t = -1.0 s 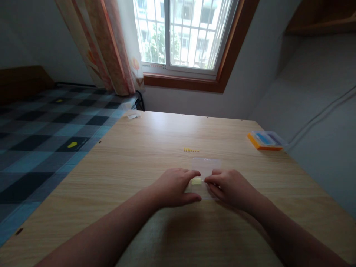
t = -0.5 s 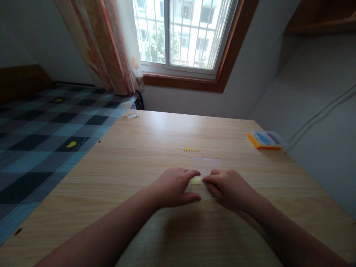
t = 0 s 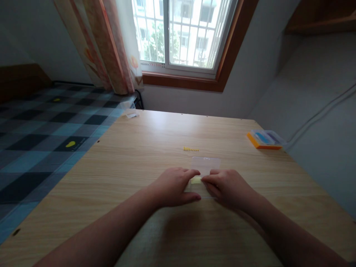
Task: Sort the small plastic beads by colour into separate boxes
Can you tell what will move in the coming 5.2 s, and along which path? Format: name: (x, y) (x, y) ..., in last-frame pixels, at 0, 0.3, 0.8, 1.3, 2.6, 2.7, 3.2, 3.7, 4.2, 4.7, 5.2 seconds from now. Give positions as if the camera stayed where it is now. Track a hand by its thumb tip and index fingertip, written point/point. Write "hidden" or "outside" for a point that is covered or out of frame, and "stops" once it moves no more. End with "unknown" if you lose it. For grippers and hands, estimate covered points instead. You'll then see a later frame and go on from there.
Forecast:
clear plastic box with pale yellow beads: (203, 179) (203, 179) (205, 181) (205, 178) (200, 179) (200, 179) (201, 177) (213, 168) (279, 131) (271, 130) (276, 134)
left hand: (199, 199)/(199, 176) (199, 199)/(199, 176) (198, 198)/(199, 176) (195, 190)/(186, 186) (194, 180)/(183, 186) (194, 181)/(183, 186) (193, 180)/(183, 185) (191, 168)/(182, 180) (189, 161)/(176, 171) (188, 162)/(174, 172) (183, 158)/(172, 170)
right hand: (208, 184)/(207, 190) (208, 184)/(206, 189) (214, 172)/(207, 165) (212, 162)/(206, 162) (209, 194)/(204, 187) (209, 194)/(205, 188) (212, 198)/(210, 187) (221, 184)/(223, 174) (276, 136)/(281, 132) (268, 135)/(274, 130) (257, 147)/(259, 135)

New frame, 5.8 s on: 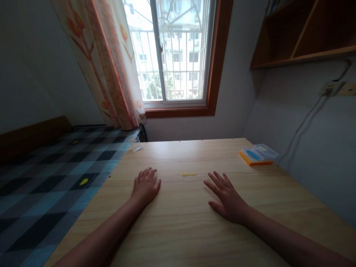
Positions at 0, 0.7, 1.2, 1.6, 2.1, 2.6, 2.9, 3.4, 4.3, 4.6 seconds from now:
clear hinged plastic box with white label: (136, 146) (136, 146) (138, 145) (146, 146) (184, 176) (207, 204) (206, 203) (205, 206) (199, 200) (200, 202)
left hand: (158, 179)/(156, 172) (141, 154)/(134, 151) (138, 149)/(138, 150) (146, 152)/(146, 152) (176, 185)/(178, 186) (196, 215)/(200, 216) (198, 215)/(202, 218) (201, 218)/(203, 209) (180, 179)/(183, 177) (177, 180)/(178, 182)
right hand: (212, 201)/(204, 183) (209, 179)/(210, 167) (209, 176)/(210, 165) (209, 175)/(209, 164) (214, 178)/(210, 179) (206, 202)/(201, 205) (206, 204)/(200, 209) (203, 210)/(199, 211) stops

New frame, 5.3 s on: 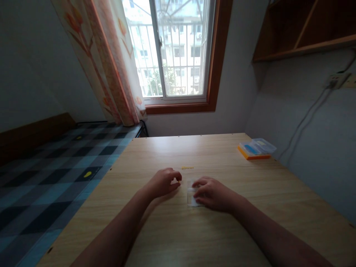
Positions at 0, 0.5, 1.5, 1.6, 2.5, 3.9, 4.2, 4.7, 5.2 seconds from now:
small yellow bead: (180, 182) (191, 196) (190, 197) (190, 197) (189, 198) (189, 194) stops
small yellow bead: (182, 168) (182, 168) (182, 168) (182, 168) (182, 168) (182, 168) (182, 168) (183, 168) (186, 177)
left hand: (177, 184)/(180, 183) (188, 200)/(192, 197) (193, 210)/(192, 194) (193, 211)/(191, 195) (192, 212)/(191, 194) (192, 210)/(191, 192) (179, 179)/(180, 170) (183, 179)/(183, 169) (176, 180)/(180, 177)

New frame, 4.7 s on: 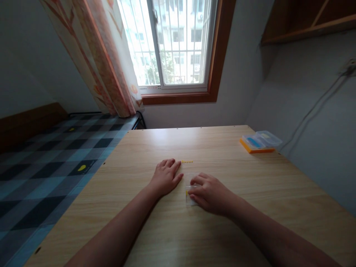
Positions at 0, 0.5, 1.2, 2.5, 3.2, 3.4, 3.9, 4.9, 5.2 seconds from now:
small yellow bead: (181, 162) (184, 172) (190, 190) stops
left hand: (181, 174)/(181, 163) (173, 175)/(177, 172) (187, 193)/(189, 191) (190, 205)/(191, 187) stops
right hand: (192, 196)/(191, 197) (192, 196)/(191, 198) (195, 192)/(195, 193) (201, 193)/(191, 196) (199, 191)/(190, 193) stops

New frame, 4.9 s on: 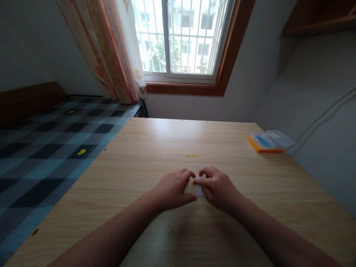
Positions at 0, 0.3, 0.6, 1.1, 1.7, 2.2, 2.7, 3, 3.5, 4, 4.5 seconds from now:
right hand: (202, 185)/(193, 185) (202, 185)/(194, 186) (203, 185)/(194, 186) (202, 185)/(195, 187) (202, 185)/(193, 186) (201, 185)/(193, 185) (202, 185)/(194, 186) (203, 185)/(194, 185) (210, 165)/(203, 163) (187, 153)/(185, 152) (187, 155)/(184, 153)

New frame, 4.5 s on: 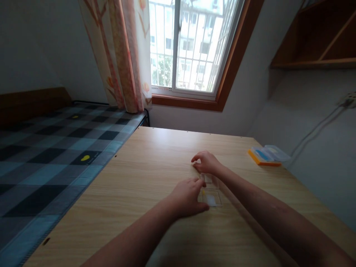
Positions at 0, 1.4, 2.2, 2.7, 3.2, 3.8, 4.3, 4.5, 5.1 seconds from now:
small yellow bead: (193, 162) (210, 193) (206, 192) stops
small yellow bead: hidden (198, 165) (198, 165) (198, 165) (198, 165) (198, 165) (198, 163) (211, 174) (210, 193)
right hand: (195, 164)/(192, 163) (216, 195)/(212, 199) (212, 194)/(210, 199) (211, 194)/(209, 199) (212, 194)/(208, 197) (200, 162)/(198, 161) (199, 162)/(197, 163) (212, 175)/(209, 176) (214, 195)/(209, 198)

